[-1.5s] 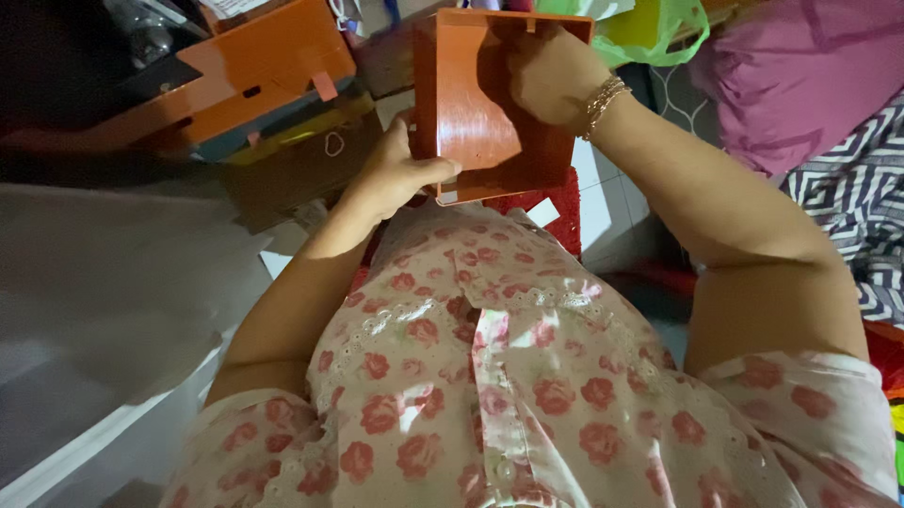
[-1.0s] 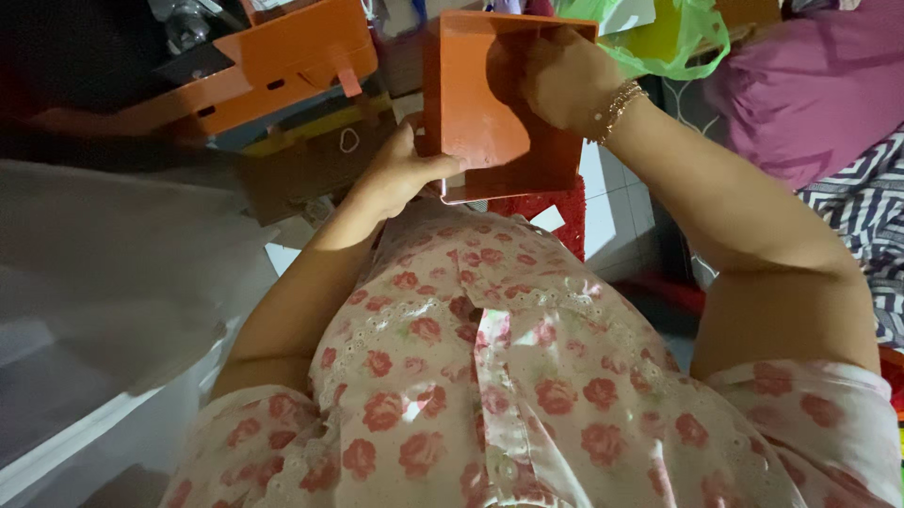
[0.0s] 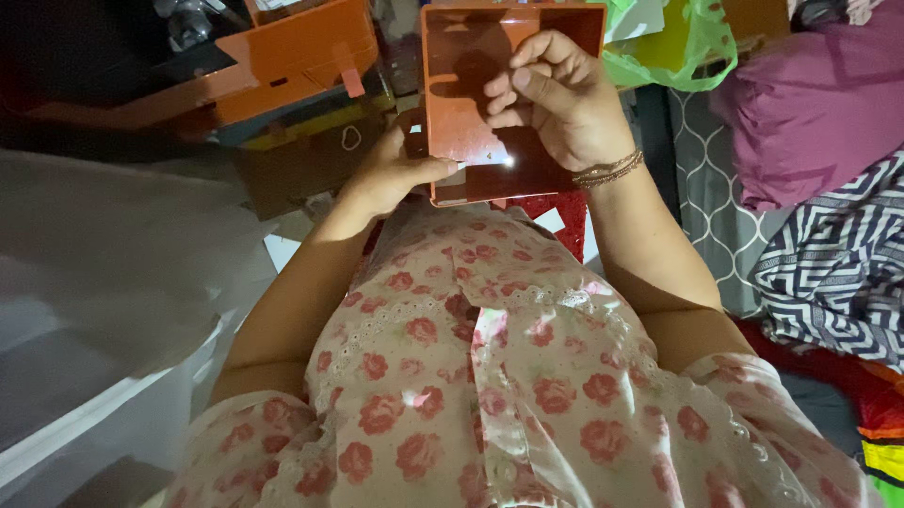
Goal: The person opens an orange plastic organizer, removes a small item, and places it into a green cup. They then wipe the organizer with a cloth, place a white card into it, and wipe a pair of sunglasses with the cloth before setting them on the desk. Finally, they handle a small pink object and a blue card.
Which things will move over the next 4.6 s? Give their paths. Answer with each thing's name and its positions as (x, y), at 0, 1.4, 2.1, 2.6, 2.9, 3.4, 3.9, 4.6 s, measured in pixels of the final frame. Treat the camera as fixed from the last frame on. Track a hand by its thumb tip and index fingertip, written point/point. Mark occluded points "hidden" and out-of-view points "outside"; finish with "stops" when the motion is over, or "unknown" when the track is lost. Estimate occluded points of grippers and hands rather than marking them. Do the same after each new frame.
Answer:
orange plastic drawer: (506, 103) (513, 131) (520, 132) (502, 131) (504, 130) (502, 130) (502, 131) (515, 128)
small clear pen cap: (508, 82) hidden hidden (517, 37) (524, 40) (516, 55) (510, 47) outside
small white card: (451, 176) (462, 193) (464, 194) (452, 192) (453, 191) (452, 192) (453, 192) (462, 201)
left hand: (448, 168)/(442, 115) (464, 187)/(440, 134) (461, 191)/(445, 139) (448, 188)/(441, 132) (448, 189)/(446, 132) (447, 190)/(447, 134) (449, 190)/(446, 129) (455, 192)/(450, 142)
right hand: (522, 71)/(519, 61) outside unknown

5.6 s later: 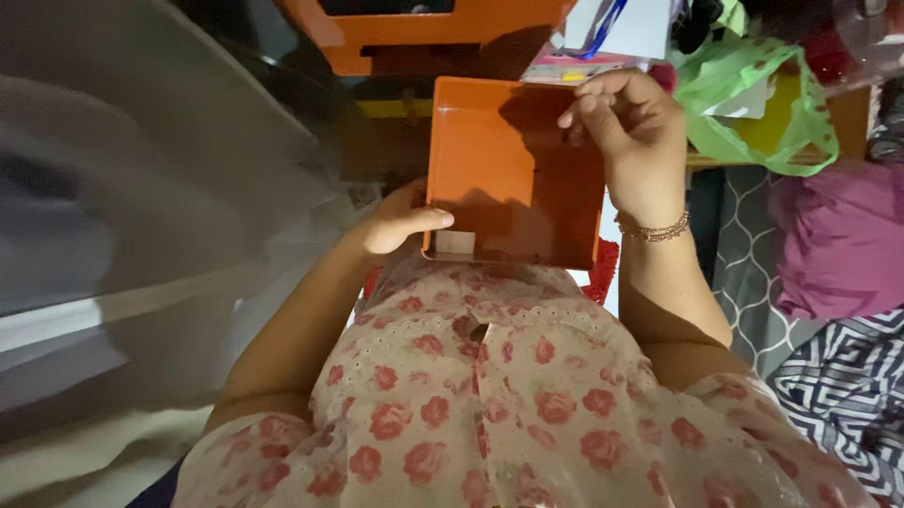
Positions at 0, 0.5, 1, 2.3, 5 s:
orange plastic drawer: (517, 172) (444, 135) (443, 122) (409, 107) (409, 107)
small clear pen cap: (579, 96) (470, 169) (461, 142) hidden outside
small white card: (453, 243) (403, 215) (404, 181) (370, 145) (370, 145)
left hand: (447, 218)/(457, 192) (389, 189)/(397, 173) (386, 152)/(397, 139) unknown
right hand: (585, 98)/(581, 95) (481, 166)/(475, 158) (467, 145)/(467, 136) outside outside

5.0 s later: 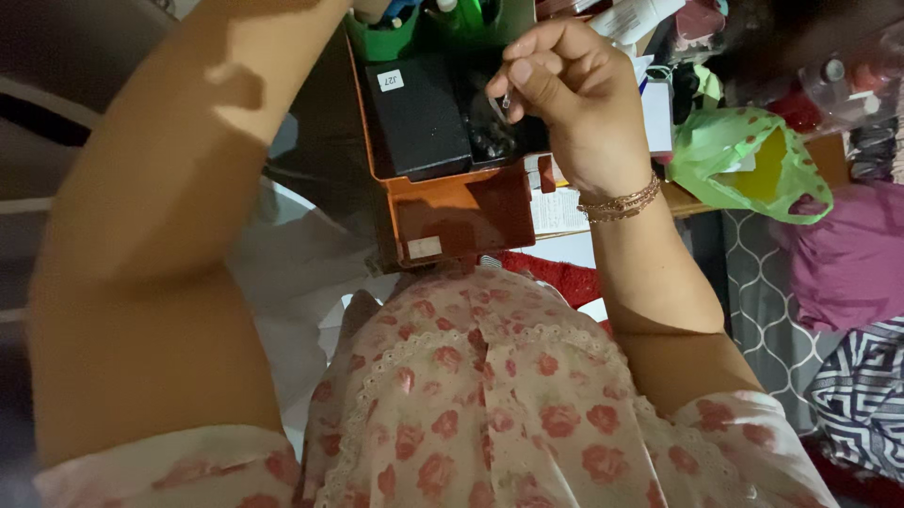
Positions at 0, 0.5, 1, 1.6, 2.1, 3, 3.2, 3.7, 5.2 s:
small clear pen cap: (503, 102) (502, 96) hidden hidden hidden hidden hidden hidden (522, 72)
pink pen: hidden hidden hidden hidden hidden outside outside (481, 52) (491, 93)
right hand: (522, 64)/(515, 57) (516, 58)/(512, 50) (487, 68)/(484, 60) (477, 57)/(474, 50) (429, 59)/(409, 22) (444, 55)/(429, 12) (472, 22)/(472, 19) (477, 127)/(480, 123) (543, 53)/(549, 46)

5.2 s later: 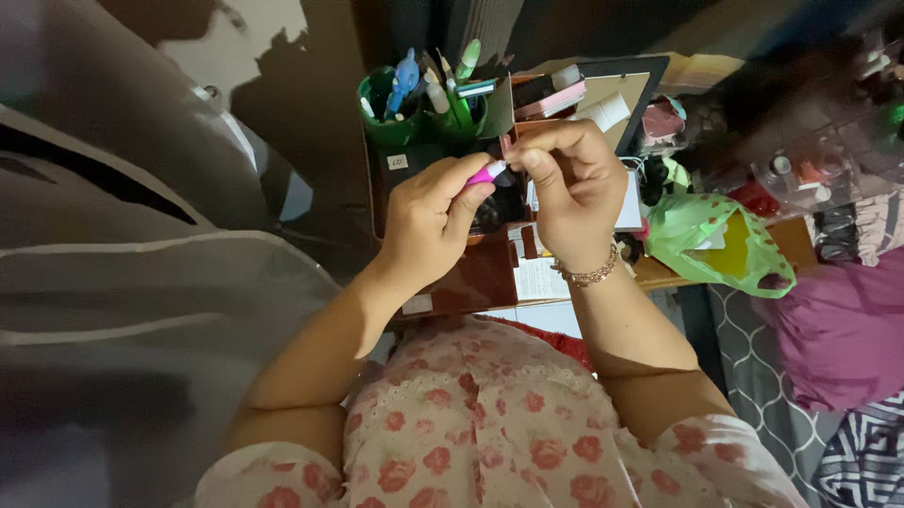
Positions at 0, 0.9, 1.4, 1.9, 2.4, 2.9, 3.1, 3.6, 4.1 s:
orange plastic drawer: (466, 279) (466, 279) (466, 279) (466, 279) (466, 279) (466, 279) (456, 276) (455, 289) (492, 310)
pink pen: (483, 175) (346, 45) (389, 77) (388, 91) (385, 89) hidden hidden hidden hidden
small white card: (417, 303) (417, 303) (417, 303) (417, 303) (417, 303) (417, 303) (422, 303) (426, 340) (467, 372)
left hand: (491, 182)/(490, 155) (352, 69)/(350, 54) (386, 49)/(380, 40) (387, 66)/(382, 56) (373, 94)/(343, 56) (380, 244)/(367, 228) (408, 262)/(416, 250) (410, 306)/(416, 295) (447, 351)/(442, 319)
right hand: (525, 146)/(530, 141) (542, 77)/(534, 65) (449, 49)/(453, 42) (479, 50)/(478, 46) (509, 69)/(515, 50) (536, 245)/(542, 245) (512, 250)/(533, 226) (506, 285)/(509, 274) (542, 321)/(549, 295)

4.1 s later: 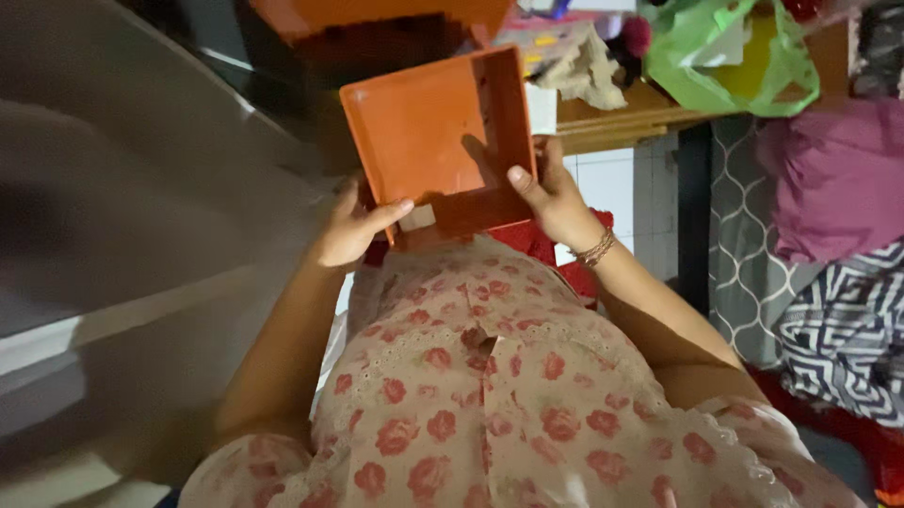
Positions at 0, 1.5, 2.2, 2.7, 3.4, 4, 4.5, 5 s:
orange plastic drawer: (442, 144) (671, 97) (701, 23) outside (785, 39) (798, 50) outside (748, 51)
small white card: (417, 217) (613, 110) (814, 101) (718, 93) hidden hidden hidden hidden
green plastic bag: (730, 56) (730, 56) (730, 56) (730, 56) (693, 56) (669, 55) (686, 50) (751, 2)
left hand: (407, 206)/(404, 173) (571, 104)/(529, 82) (586, 43)/outside outside (665, 97)/(644, 47) (607, 63)/(596, 47) (639, 15)/(639, 16) (594, 18)/(614, 23)
right hand: (512, 169)/(523, 143) (593, 133)/(598, 122) (786, 130)/(807, 138) (693, 101)/(702, 99) (735, 118)/(784, 111) (757, 114)/(880, 77) (703, 105)/(832, 54) (657, 147)/(717, 115)

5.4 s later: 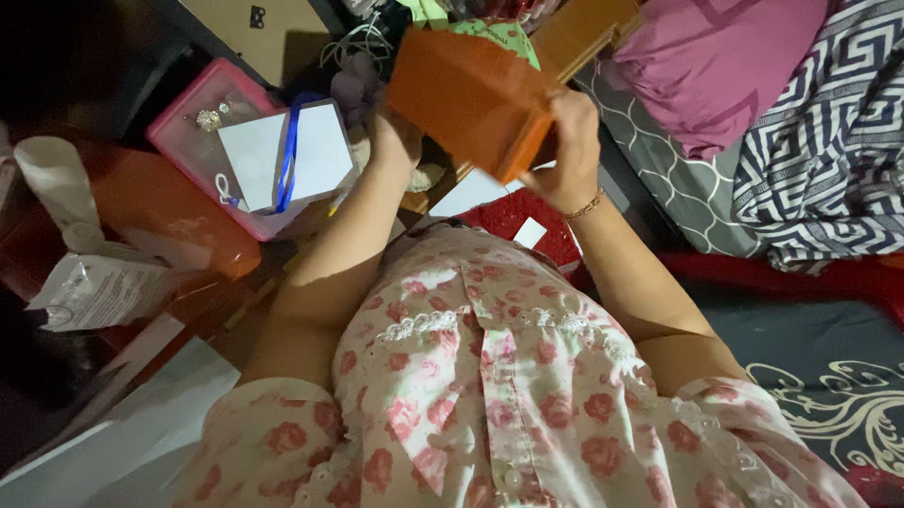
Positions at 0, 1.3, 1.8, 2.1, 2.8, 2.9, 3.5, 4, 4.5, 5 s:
orange plastic drawer: (470, 102) (407, 59) (410, 42) (438, 43) (523, 65) (518, 63) (480, 55) (466, 52) (476, 55) (461, 61)
beige cloth: (418, 178) (384, 174) (394, 175) (573, 105) (507, 21) (494, 25) (456, 47) (510, 17) (431, 33) (501, 60)
green plastic bag: (492, 38) (477, 111) (477, 111) (477, 111) (477, 111) (477, 111) (477, 111) (477, 111) (477, 111) hidden
left hand: (394, 67)/(409, 55) (305, 20)/(322, 1) (318, 29)/(327, 5) (336, 26)/outside (422, 64)/(439, 41) (419, 56)/(447, 39) (381, 42)/(418, 21) (408, 64)/(369, 31) (388, 49)/(401, 28) (416, 79)/(369, 41)
right hand: (520, 141)/(568, 97) (388, 193)/(362, 169) (419, 185)/(409, 161) (621, 118)/(642, 89) (460, 48)/(457, 39) (450, 77)/(443, 63) (452, 127)/(448, 119) (496, 66)/(511, 60) (420, 94)/(421, 73) (482, 97)/(496, 89)

